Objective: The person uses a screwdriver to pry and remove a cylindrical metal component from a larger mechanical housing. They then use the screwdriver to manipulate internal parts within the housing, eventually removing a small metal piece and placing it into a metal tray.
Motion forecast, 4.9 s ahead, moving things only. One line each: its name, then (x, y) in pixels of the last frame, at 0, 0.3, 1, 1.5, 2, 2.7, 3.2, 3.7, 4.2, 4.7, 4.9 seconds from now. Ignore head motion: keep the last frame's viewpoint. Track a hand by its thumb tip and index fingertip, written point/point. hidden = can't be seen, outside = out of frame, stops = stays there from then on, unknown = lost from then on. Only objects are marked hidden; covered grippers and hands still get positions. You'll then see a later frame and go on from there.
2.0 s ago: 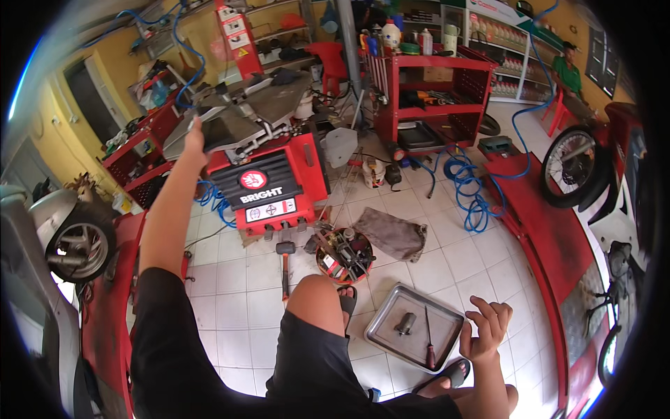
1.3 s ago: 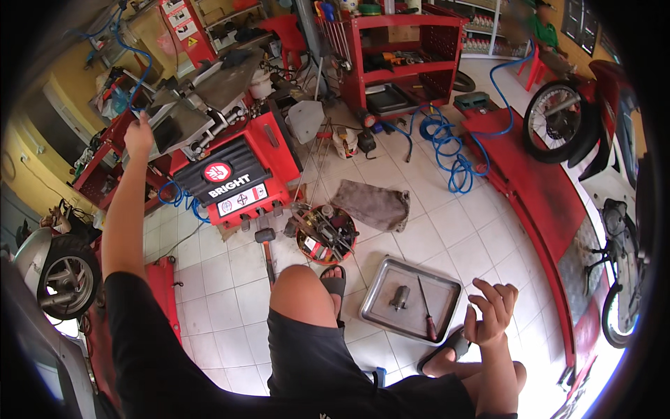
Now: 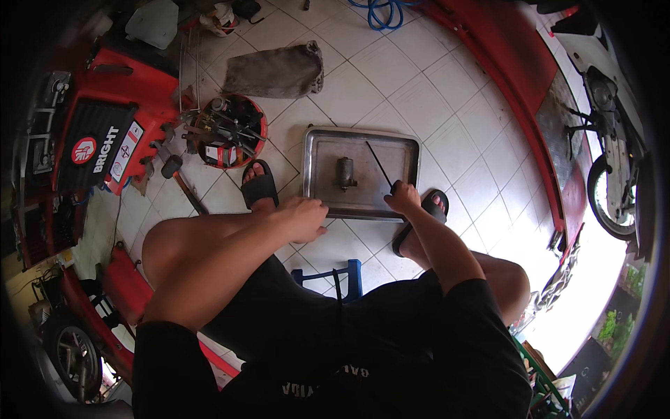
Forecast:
long screwdriver with dark red handle: (390, 184) (407, 190) (438, 182) (440, 174) (372, 222) (354, 234) (365, 230) (360, 253) (361, 256) (365, 259) (371, 248)
cylindrical metal starter motor: (344, 173) (344, 173) (343, 167) (271, 135) (262, 174) (248, 144) (252, 136) (243, 136) (257, 135) (275, 134) (288, 137)
left hand: (323, 232)/(319, 214) (321, 176)/(310, 165) (351, 155)/(346, 163) (224, 104)/(296, 103) (213, 193)/(283, 127) (214, 117)/(262, 118) (227, 124)/(261, 109) (246, 144)/(242, 106) (264, 145)/(249, 108) (291, 149)/(260, 91) (305, 154)/(269, 94)
right hand: (389, 198)/(397, 192) (409, 203)/(410, 204) (448, 240)/(445, 217) (443, 180)/(413, 198) (383, 237)/(385, 240) (366, 252)/(354, 268) (375, 252)/(360, 262) (371, 272)/(359, 288) (372, 270)/(359, 291) (375, 266)/(359, 293) (374, 263)/(374, 283)

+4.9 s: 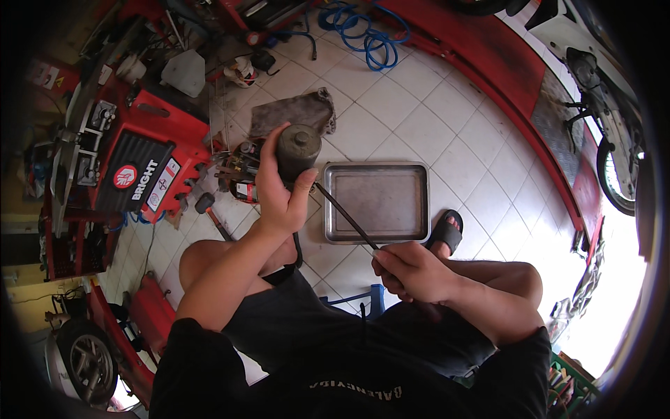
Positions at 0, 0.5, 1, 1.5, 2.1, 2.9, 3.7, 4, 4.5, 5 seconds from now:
long screwdriver with dark red handle: (377, 249) (368, 249) (362, 282) (364, 283) (361, 283) (358, 284) stops
cylindrical metal starter motor: (298, 155) (319, 149) (358, 169) stops
left hand: (311, 166)/(283, 127) (332, 152)/(312, 125) (367, 178)/(360, 143) (363, 171)/(358, 142) (364, 176)/(358, 139) (362, 184)/(353, 135) (364, 187)/(355, 135) stops
right hand: (377, 255)/(380, 277) (363, 239)/(355, 253) (356, 267)/(350, 272) (357, 246)/(352, 251) (354, 260)/(353, 260) (350, 275)/(350, 275) (350, 279)/(348, 275) (348, 279)/(346, 275) (347, 282)/(347, 278) (348, 286)/(338, 279)

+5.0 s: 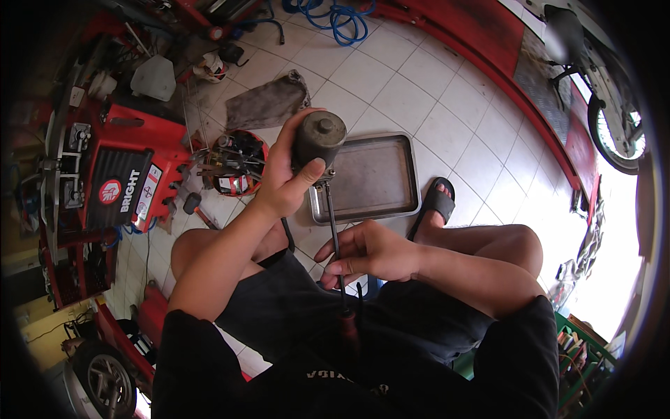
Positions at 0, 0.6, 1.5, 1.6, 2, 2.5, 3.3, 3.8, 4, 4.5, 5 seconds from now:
long screwdriver with dark red handle: (340, 269) (369, 212) (371, 210) (359, 220) (350, 230) (383, 152) (354, 178) (362, 172) (362, 173) (360, 171) (359, 178)
cylindrical metal starter motor: (318, 145) (306, 145) (257, 117) (250, 113) (225, 119) (266, 117) (235, 109) (238, 108) (238, 109) (240, 110) (239, 117)
left hand: (325, 166)/(311, 109) (314, 157)/(293, 112) (241, 112)/(255, 95) (231, 107)/(249, 95) (204, 111)/(224, 102) (241, 114)/(272, 104) (232, 108)/(219, 89) (232, 109)/(221, 89) (233, 110)/(222, 90) (231, 109)/(223, 94) (242, 113)/(229, 96)
right hand: (328, 269)/(320, 263) (340, 192)/(335, 202) (341, 201)/(346, 200) (336, 209)/(343, 209) (328, 212)/(338, 218) (363, 158)/(368, 170) (387, 198)/(385, 178) (393, 191)/(394, 173) (392, 191)/(392, 173) (389, 192)/(387, 170) (386, 201)/(383, 180)

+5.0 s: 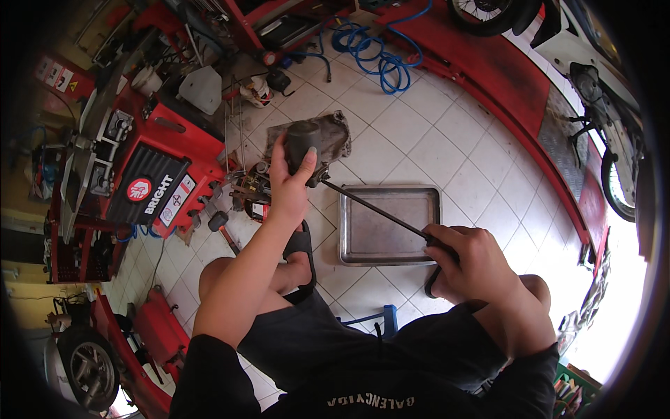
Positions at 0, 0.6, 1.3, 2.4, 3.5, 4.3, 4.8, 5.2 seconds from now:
long screwdriver with dark red handle: (410, 228) (405, 232) (378, 281) (368, 305) (360, 308) (365, 305) (385, 281) (434, 227)
cylindrical metal starter motor: (305, 152) (310, 163) (346, 181) (376, 200) (372, 195) (367, 188) (364, 187) (342, 175)
left hand: (310, 149)/(296, 129) (319, 162)/(302, 142) (356, 192)/(350, 159) (384, 215)/(388, 173) (378, 211)/(380, 164) (371, 192)/(369, 157) (353, 175)/(368, 171) (332, 162)/(345, 164)
right hand: (432, 251)/(431, 233) (424, 246)/(421, 238) (375, 282)/(364, 287) (357, 298)/(356, 294) (353, 303)/(352, 295) (356, 294)/(344, 294) (373, 272)/(360, 272) (430, 201)/(414, 204)

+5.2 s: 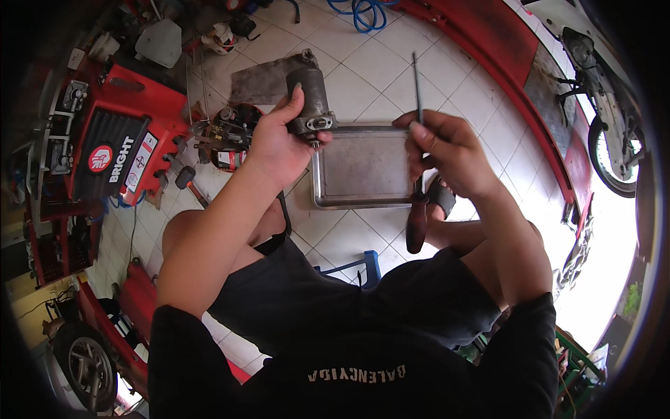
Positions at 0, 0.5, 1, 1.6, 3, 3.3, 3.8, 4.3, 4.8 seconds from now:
long screwdriver with dark red handle: (420, 157) (353, 182) (337, 189) (412, 123) (382, 155) (378, 199) (375, 197) (374, 195) (366, 212)
cylindrical metal starter motor: (309, 102) (273, 91) (246, 79) (289, 87) (329, 133) (285, 138) (293, 139) (294, 136) (296, 146)
left hand: (296, 87)/(312, 90) (250, 76)/(268, 78) (222, 67)/(245, 64) (248, 69)/(306, 65) (281, 80)/(328, 104) (252, 84)/(291, 109) (268, 90)/(297, 113) (277, 93)/(292, 111) (293, 102)/(297, 126)
right hand: (414, 126)/(395, 131) (343, 189)/(341, 186) (331, 195)/(332, 196) (408, 132)/(395, 134) (397, 185)/(376, 175) (411, 226)/(399, 238) (405, 224)/(395, 235) (392, 219)/(391, 211) (375, 217)/(366, 234)

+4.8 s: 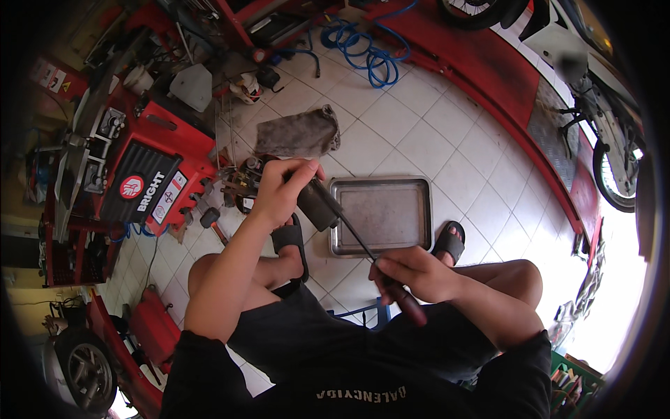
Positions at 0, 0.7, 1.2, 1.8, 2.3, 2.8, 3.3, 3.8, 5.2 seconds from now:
long screwdriver with dark red handle: (374, 259) (356, 291) (362, 291) (385, 267) (428, 202) (385, 191) (397, 180) (381, 179) (387, 177)
cylindrical metal starter motor: (316, 202) (332, 231) (333, 234) (341, 230) (330, 196) (359, 223) (358, 222) (340, 216) (347, 220)
left hand: (315, 166)/(317, 185) (352, 206)/(347, 216) (353, 209)/(350, 220) (352, 199)/(349, 213) (323, 155)/(337, 175) (351, 177)/(360, 198) (349, 175)/(356, 193) (317, 174)/(325, 177) (328, 178)/(338, 186)
right hand: (381, 263)/(374, 278) (352, 303)/(345, 300) (351, 299)/(360, 295) (373, 256)/(363, 274) (408, 209)/(402, 214) (371, 214)/(372, 208) (363, 212)/(366, 211) (361, 209)/(360, 199) (361, 212)/(358, 204)

